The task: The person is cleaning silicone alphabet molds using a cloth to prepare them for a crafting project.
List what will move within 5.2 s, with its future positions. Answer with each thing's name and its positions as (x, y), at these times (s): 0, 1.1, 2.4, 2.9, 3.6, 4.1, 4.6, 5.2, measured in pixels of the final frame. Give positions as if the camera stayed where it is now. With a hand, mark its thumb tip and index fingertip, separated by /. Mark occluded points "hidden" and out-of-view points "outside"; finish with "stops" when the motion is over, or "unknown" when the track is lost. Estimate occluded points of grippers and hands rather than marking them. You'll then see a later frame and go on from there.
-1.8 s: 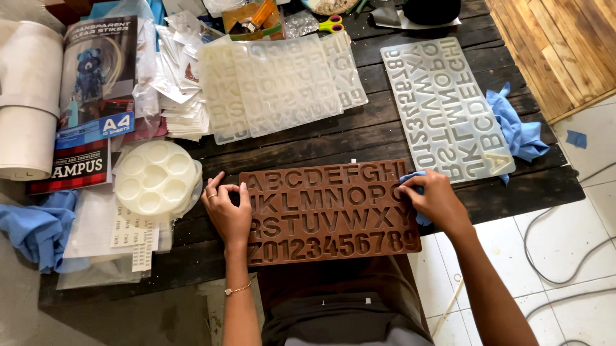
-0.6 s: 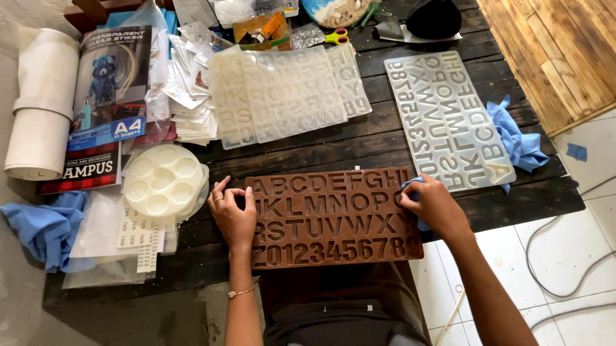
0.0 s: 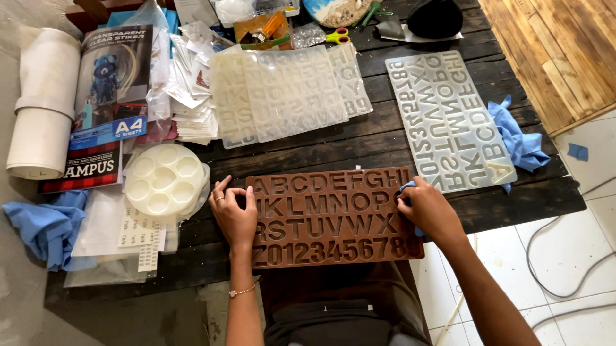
small blue cleaning cloth: (408, 189) (405, 179) (435, 190) (399, 194) (419, 177) (418, 192) (408, 209) (429, 205)
right hand: (398, 204)/(401, 202) (398, 186)/(399, 184) (431, 177)/(433, 163) (409, 195)/(393, 194) (422, 172)/(418, 163) (424, 191)/(414, 184) (413, 216)/(401, 209) (435, 205)/(423, 200)

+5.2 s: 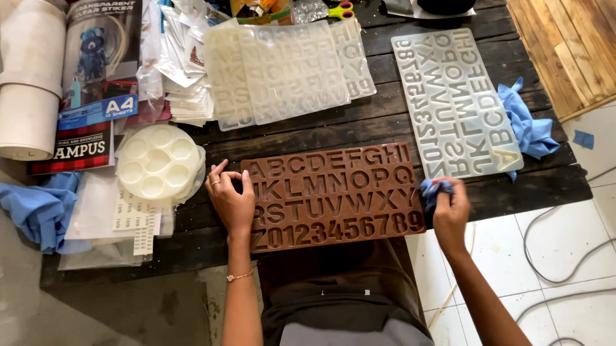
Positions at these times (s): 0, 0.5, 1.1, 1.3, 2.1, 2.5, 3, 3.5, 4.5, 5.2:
small blue cleaning cloth: (433, 192) (422, 194) (422, 197) (424, 200) (422, 216) (428, 229) (404, 191) stops
right hand: (439, 192)/(428, 187) (412, 207)/(407, 200) (414, 207)/(415, 202) (414, 211)/(415, 205) (413, 229)/(411, 220) (427, 231)/(419, 230) (398, 209)/(391, 196) (392, 202)/(396, 191) stops

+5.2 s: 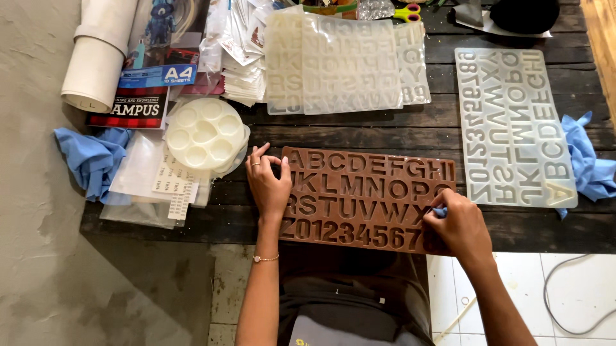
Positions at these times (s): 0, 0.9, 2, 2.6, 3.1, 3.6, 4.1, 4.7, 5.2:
small blue cleaning cloth: (439, 210) (409, 179) (390, 195) hidden hidden hidden (390, 182) (371, 205) (366, 201)
right hand: (430, 215)/(435, 209) (413, 185)/(405, 175) (400, 216)/(383, 201) (504, 252)/(487, 254) unknown

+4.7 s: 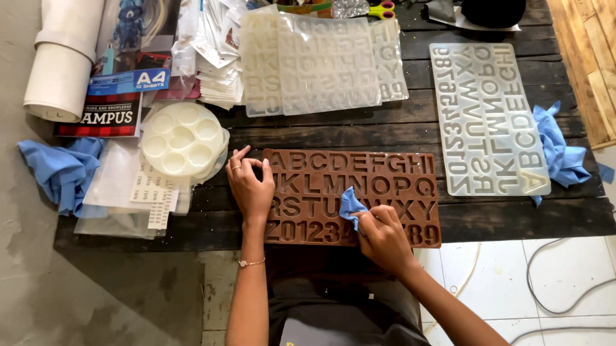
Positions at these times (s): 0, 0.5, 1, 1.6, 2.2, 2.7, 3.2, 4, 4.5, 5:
small blue cleaning cloth: (352, 207) (348, 203) (403, 193) (370, 194) (357, 221) (343, 198) (334, 189) (345, 230) (341, 177) (328, 215)
right hand: (359, 224)/(365, 228) (362, 215)/(358, 220) (394, 198)/(407, 195) (371, 203)/(377, 198) (373, 232)/(357, 226) (348, 212)/(343, 206) (340, 202)/(338, 195) (352, 240)/(349, 240) (337, 184)/(338, 174) (331, 220)/(320, 221)

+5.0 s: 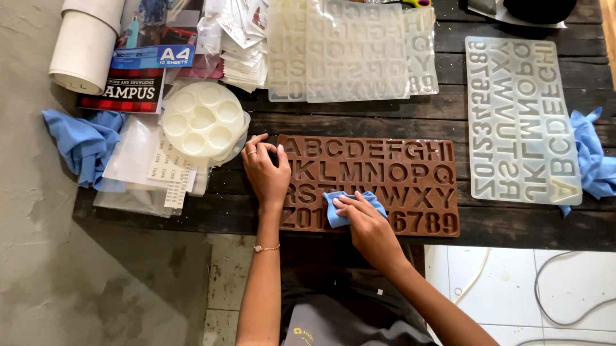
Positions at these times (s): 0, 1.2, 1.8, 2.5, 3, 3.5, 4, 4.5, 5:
small blue cleaning cloth: (346, 208) (359, 191) (342, 212) (328, 190) (323, 200) (323, 199) (336, 195) (324, 193) (321, 202)
right hand: (349, 213)/(338, 213) (366, 200)/(359, 188) (346, 221)/(331, 205) (331, 198)/(315, 187) (332, 212)/(314, 193) (336, 205)/(318, 185) (345, 203)/(332, 179) (326, 203)/(319, 181) (328, 213)/(322, 195)

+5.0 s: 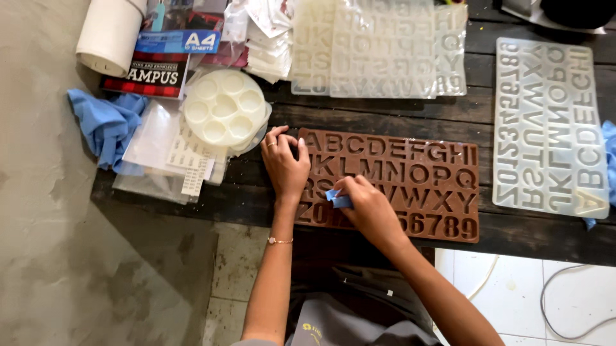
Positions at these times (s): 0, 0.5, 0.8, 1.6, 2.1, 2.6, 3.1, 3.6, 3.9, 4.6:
small blue cleaning cloth: (338, 199) (341, 188) (346, 188) (334, 182) (329, 182) (326, 182) (338, 180) (330, 187) (344, 178) (326, 184)
right hand: (343, 210)/(339, 192) (344, 197)/(338, 184) (340, 207)/(332, 196) (335, 194)/(330, 187) (337, 189)/(327, 184) (331, 186)/(320, 188) (343, 197)/(331, 193) (338, 188)/(325, 185) (354, 175)/(344, 170) (338, 191)/(325, 195)

